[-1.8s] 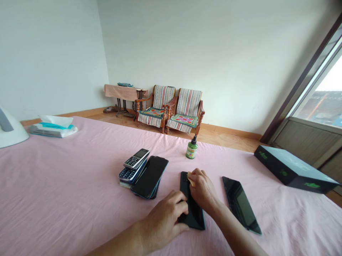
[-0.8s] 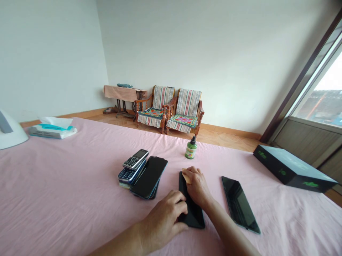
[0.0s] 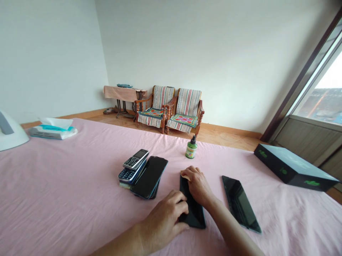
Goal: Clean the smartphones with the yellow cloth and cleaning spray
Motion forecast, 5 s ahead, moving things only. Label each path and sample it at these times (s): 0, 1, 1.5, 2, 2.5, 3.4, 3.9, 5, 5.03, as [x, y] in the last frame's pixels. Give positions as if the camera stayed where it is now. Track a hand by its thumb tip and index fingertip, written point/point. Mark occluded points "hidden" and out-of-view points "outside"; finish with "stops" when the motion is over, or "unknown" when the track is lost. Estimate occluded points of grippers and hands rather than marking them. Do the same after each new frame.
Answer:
yellow cloth: [184, 175] [188, 184] [190, 182] [192, 182] [192, 186] [193, 200] [193, 180] [194, 193] [195, 194]
left hand: [187, 229]/[190, 220] [188, 229]/[190, 219] [188, 227]/[191, 219] [188, 228]/[191, 219] [187, 230]/[190, 219] [187, 227]/[190, 220] [188, 227]/[191, 217] [187, 226]/[188, 199] [187, 226]/[188, 199]
right hand: [190, 176]/[180, 175] [192, 186]/[182, 186] [193, 185]/[184, 185] [200, 189]/[187, 181] [196, 190]/[187, 191] [203, 211]/[187, 190] [198, 186]/[187, 178] [200, 199]/[187, 193] [200, 199]/[187, 193]

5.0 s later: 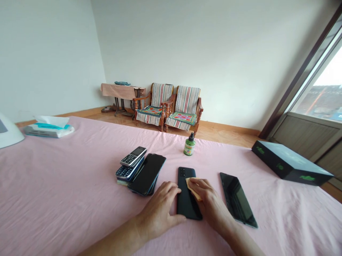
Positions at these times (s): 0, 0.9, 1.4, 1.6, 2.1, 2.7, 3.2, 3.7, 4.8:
yellow cloth: [192, 190] [199, 213] [201, 219] [194, 215] [184, 185] [182, 173] [182, 172] [181, 170] [184, 192]
dark blue smartphone: [189, 194] [188, 191] [189, 191] [188, 190] [184, 194] [186, 195] [187, 196] [188, 194] [186, 187]
right hand: [198, 195]/[185, 189] [203, 214]/[189, 208] [202, 217]/[190, 216] [194, 214]/[185, 215] [188, 188]/[180, 188] [185, 175]/[181, 179] [185, 172]/[179, 175] [185, 169]/[179, 172] [185, 190]/[177, 193]

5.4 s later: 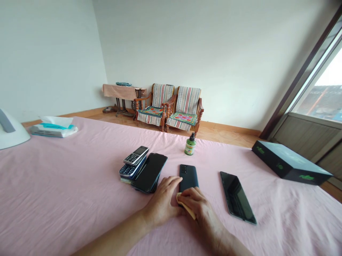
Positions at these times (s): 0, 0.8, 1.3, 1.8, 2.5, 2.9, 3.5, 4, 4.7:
yellow cloth: [185, 206] [194, 212] [196, 216] [186, 178] [189, 176] [187, 169] [188, 173] [187, 165] [182, 166]
dark blue smartphone: [189, 184] [189, 185] [189, 186] [187, 190] [188, 190] stops
left hand: [182, 211]/[184, 181] [188, 216]/[186, 184] [187, 214]/[186, 186] [184, 217]/[187, 191] stops
right hand: [183, 205]/[176, 207] [190, 209]/[185, 215] [191, 213]/[187, 220] [187, 178]/[183, 185] [190, 176]/[185, 181] [190, 170]/[183, 172] [191, 173]/[184, 175] [185, 165]/[182, 168] [183, 166]/[178, 169]

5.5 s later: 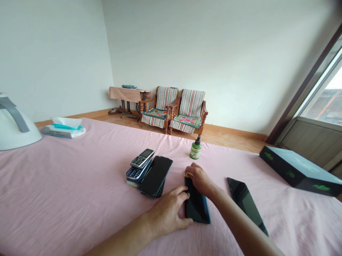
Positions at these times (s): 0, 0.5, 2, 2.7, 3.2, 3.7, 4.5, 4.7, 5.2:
yellow cloth: [188, 174] [196, 183] [213, 186] [220, 241] [206, 177] [195, 186] [209, 203] [212, 199] [215, 185]
dark blue smartphone: [196, 198] [197, 197] [198, 195] [199, 195] [198, 195] [197, 197] [197, 195] [197, 194] [196, 190]
left hand: [192, 226]/[194, 197] [192, 225]/[194, 203] [193, 223]/[193, 193] [194, 223]/[192, 194] [193, 224]/[192, 193] [191, 222]/[191, 191] [193, 224]/[193, 194] [195, 227]/[194, 196] [188, 214]/[199, 202]
right hand: [190, 173]/[185, 178] [195, 181]/[192, 186] [207, 182]/[203, 182] [213, 240]/[208, 246] [202, 170]/[199, 171] [194, 186]/[187, 184] [202, 194]/[200, 197] [206, 189]/[203, 190] [211, 175]/[208, 176]

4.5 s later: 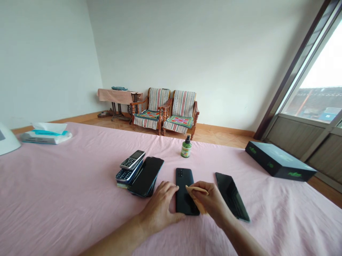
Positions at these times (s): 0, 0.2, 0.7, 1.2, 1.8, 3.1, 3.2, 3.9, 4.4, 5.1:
yellow cloth: [197, 198] [199, 193] [202, 180] [195, 174] [189, 208] [248, 192] [250, 192] [247, 192] [231, 189] [206, 184]
dark blue smartphone: [186, 191] [186, 191] [184, 186] [183, 186] [181, 181] [233, 194] stops
left hand: [183, 220]/[183, 191] [185, 222]/[183, 193] [178, 211]/[188, 198] [175, 209]/[184, 205] [174, 199]/[175, 204] [234, 203]/[232, 207] [236, 204]/[233, 208] [234, 219]/[227, 198] [206, 209]/[206, 184] [144, 193]/[152, 182]
right hand: [190, 190]/[189, 193] [193, 185]/[191, 186] [199, 172]/[197, 173] [190, 168]/[187, 168] [185, 201]/[180, 201] unknown

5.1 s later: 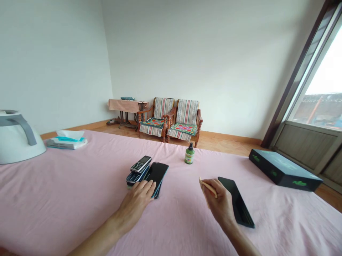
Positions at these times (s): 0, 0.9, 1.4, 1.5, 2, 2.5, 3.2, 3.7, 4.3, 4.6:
yellow cloth: [207, 187] [215, 189] [206, 191] [201, 194] [199, 186] [202, 195] [201, 180] [184, 184] [185, 181] [190, 180]
black smartphone: [155, 178] [191, 199] [191, 200] [192, 202] [192, 202] [192, 202] [194, 202] stops
left hand: [152, 194]/[158, 185] [200, 228]/[202, 211] [192, 232]/[191, 209] [193, 234]/[192, 212] [193, 234]/[191, 214] [192, 234]/[192, 212] [193, 235]/[194, 212] stops
right hand: [202, 184]/[201, 186] [210, 185]/[209, 187] [204, 191]/[199, 190] [203, 195]/[196, 195] [201, 186]/[195, 188] [203, 194]/[198, 199] [203, 181]/[197, 182] [186, 180]/[182, 186] [186, 180]/[181, 183] [190, 179]/[185, 179]

